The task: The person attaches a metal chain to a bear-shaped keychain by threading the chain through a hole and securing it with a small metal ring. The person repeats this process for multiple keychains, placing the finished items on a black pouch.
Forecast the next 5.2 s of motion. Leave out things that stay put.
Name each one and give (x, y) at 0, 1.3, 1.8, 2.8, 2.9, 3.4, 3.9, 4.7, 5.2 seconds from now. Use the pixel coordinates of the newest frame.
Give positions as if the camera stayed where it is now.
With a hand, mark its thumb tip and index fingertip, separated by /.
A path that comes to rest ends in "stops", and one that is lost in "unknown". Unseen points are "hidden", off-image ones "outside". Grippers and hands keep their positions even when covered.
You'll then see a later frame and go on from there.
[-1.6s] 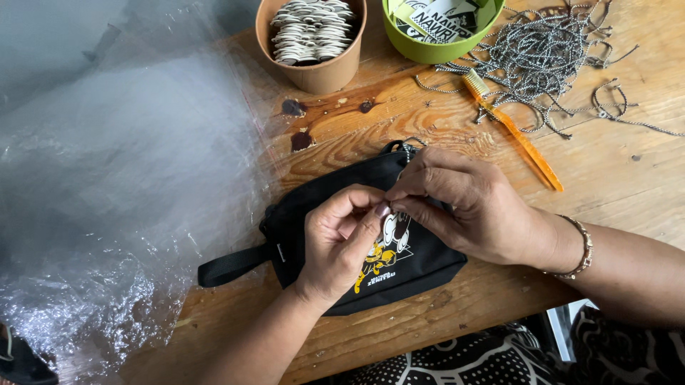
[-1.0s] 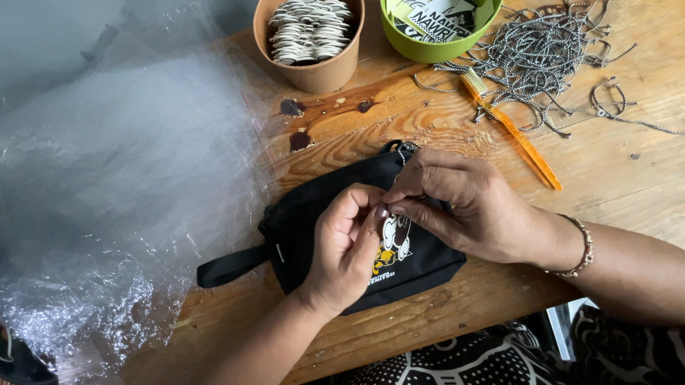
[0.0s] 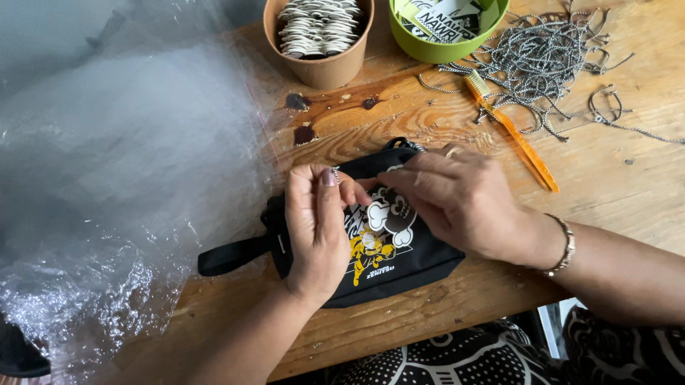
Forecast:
bear-shaped tag: (392, 212) (405, 240) (445, 253) (488, 253) (488, 258) (462, 243) (458, 206) (432, 208) (431, 207)
black-and-white braided cord: (336, 174) (393, 183) (443, 196) (485, 195) (480, 200) (451, 187) (441, 160) hidden hidden
left hand: (329, 176)/(336, 185) (404, 215)/(406, 215) (414, 228)/(412, 196) (483, 209)/(487, 186) (476, 214)/(484, 190) (437, 171)/(442, 160) (406, 154)/(400, 119) (382, 163)/(385, 140) (383, 169)/(385, 141)
right hand: (401, 189)/(381, 178) (416, 209)/(405, 154) (481, 210)/(457, 213) (487, 186)/(486, 190) (490, 197)/(491, 198) (455, 190)/(453, 189) (426, 145)/(414, 137) (407, 149)/(399, 139) (405, 149)/(398, 142)

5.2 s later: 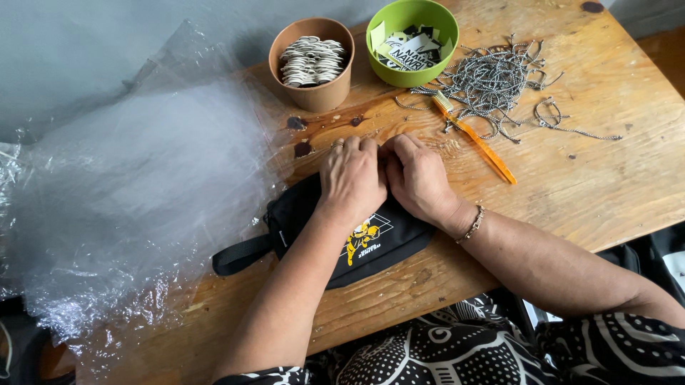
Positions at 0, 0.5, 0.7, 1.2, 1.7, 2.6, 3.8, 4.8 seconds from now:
left hand: (370, 177)/(371, 154) (393, 168)/(385, 155) (393, 171)/(388, 154) (395, 167)/(388, 157) (401, 159)/(386, 154) (398, 167)/(383, 162) (395, 162)/(386, 162) (393, 168)/(378, 173)
right hand: (387, 159)/(381, 153) (403, 153)/(395, 147) (405, 149)/(398, 144) (407, 148)/(397, 145) (404, 151)/(391, 142) (401, 152)/(389, 145) stops

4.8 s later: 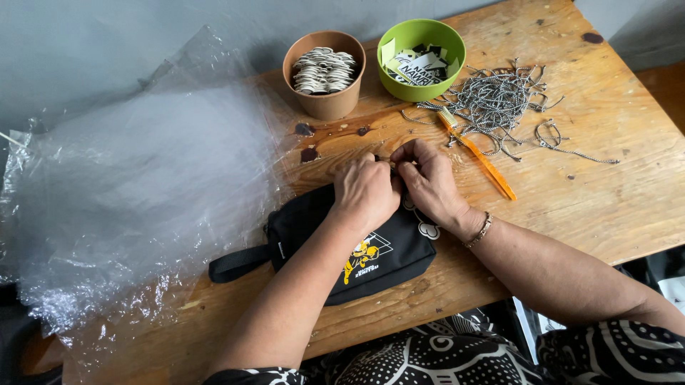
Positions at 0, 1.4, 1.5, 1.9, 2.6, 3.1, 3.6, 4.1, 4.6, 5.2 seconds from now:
bear-shaped tag: (425, 220) (429, 225) (429, 225) (430, 224) (429, 224) (423, 230) (428, 228) (442, 220) (446, 218) (443, 215)
left hand: (397, 178)/(382, 182) (399, 181)/(388, 189) (398, 181)/(388, 190) (397, 184)/(390, 190) (384, 171)/(385, 171) (379, 171)/(379, 173) (378, 173)/(381, 172) (385, 174)/(388, 167) (383, 170)/(385, 160) (386, 170)/(384, 158)
right hand: (401, 163)/(391, 158) (396, 167)/(388, 161) (397, 168)/(389, 161) (400, 164)/(390, 160) (395, 165)/(393, 154) (391, 183)/(389, 173) (390, 183)/(386, 175) (395, 176)/(394, 174) (396, 178)/(395, 178) (395, 167)/(394, 172)

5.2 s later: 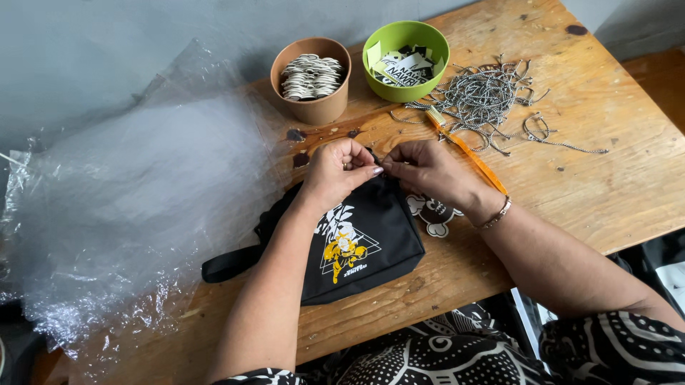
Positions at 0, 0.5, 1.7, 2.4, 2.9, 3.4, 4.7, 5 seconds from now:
black printed pouch: (342, 235) (341, 235) (344, 235) (344, 238) (345, 237) (340, 234) (351, 241) (354, 248)
bear-shaped tag: (435, 213) (433, 212) (432, 210) (431, 210) (430, 210) (425, 209) (414, 190) (421, 190)
black-and-white braided cord: hidden hidden hidden hidden hidden hidden (403, 169) (401, 186)
left hand: (377, 171)/(375, 159) (376, 167)/(369, 159) (379, 169)/(378, 160) (376, 170)/(374, 157) (373, 172)/(372, 153) (359, 165)/(358, 149) (401, 193)/(414, 191) (398, 183)/(409, 170)
right hand: (385, 168)/(384, 173) (384, 171)/(384, 174) (384, 170)/(382, 164) (381, 170)/(382, 165) (377, 174)/(378, 166) (376, 171)/(379, 164) (432, 158)/(398, 160) (487, 126)/(426, 151)

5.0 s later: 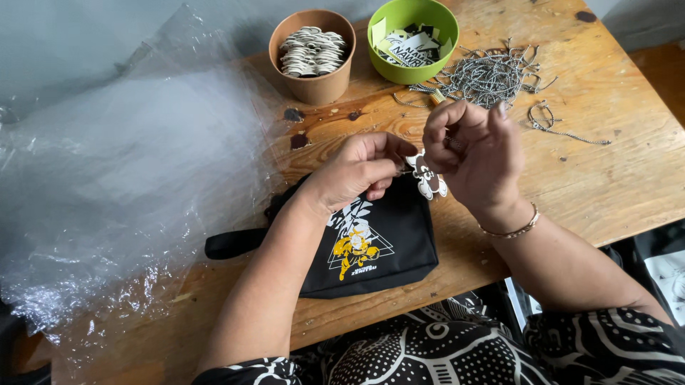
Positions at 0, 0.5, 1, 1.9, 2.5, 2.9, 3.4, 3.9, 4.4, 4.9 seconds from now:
bear-shaped tag: (426, 175) (440, 187) (428, 179) (435, 190) (446, 191) (448, 192) (449, 196) (433, 193) (424, 195) (421, 195)
black-and-white braided cord: (407, 171) (422, 187) (411, 150) (407, 161) (406, 172) (418, 180) hidden hidden hidden hidden
left hand: (403, 168)/(415, 154) (412, 184)/(423, 181) (394, 167)/(404, 164) (387, 150)/(393, 139) (399, 173)/(381, 165) (410, 185)/(393, 176) (404, 185)/(396, 181) (379, 159)/(384, 164) (390, 167)/(392, 168) (393, 171)/(393, 167)
right hand: (503, 109)/(435, 135) (473, 114)/(426, 128) (410, 188)/(405, 166) (388, 172)/(392, 162) (404, 176)/(406, 165) (416, 187)/(415, 175) (410, 193)/(408, 176) (399, 186)/(397, 169) stops

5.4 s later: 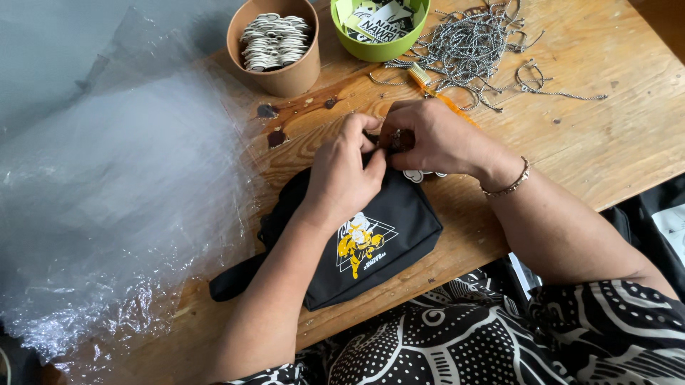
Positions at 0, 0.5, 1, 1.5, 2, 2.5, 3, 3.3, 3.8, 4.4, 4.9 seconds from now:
bear-shaped tag: (422, 173) (415, 175) (424, 165) (415, 166) (407, 162) (409, 153) (411, 155) (419, 164) (415, 170) (427, 170) (414, 172)
black-and-white braided cord: hidden hidden (394, 145) (386, 146) (391, 144) (390, 144) (384, 135) hidden hidden hidden hidden
left hand: (380, 151)/(375, 126) (366, 150)/(374, 154) (381, 148)/(380, 138) (382, 157)/(382, 138) (371, 151)/(376, 138) (367, 148)/(372, 133) (365, 148)/(373, 136) (370, 150)/(376, 142) (383, 163)/(378, 149) (367, 142)/(365, 143) (391, 161)/(392, 164)
right hand: (390, 163)/(386, 144) (387, 165)/(383, 149) (397, 151)/(390, 142) (405, 144)/(390, 133) (409, 155)/(389, 143) (424, 130)/(395, 128) (395, 151)/(382, 132) (398, 154)/(402, 131) (399, 158)/(398, 146) (407, 160)/(401, 153) (393, 155)/(393, 148)

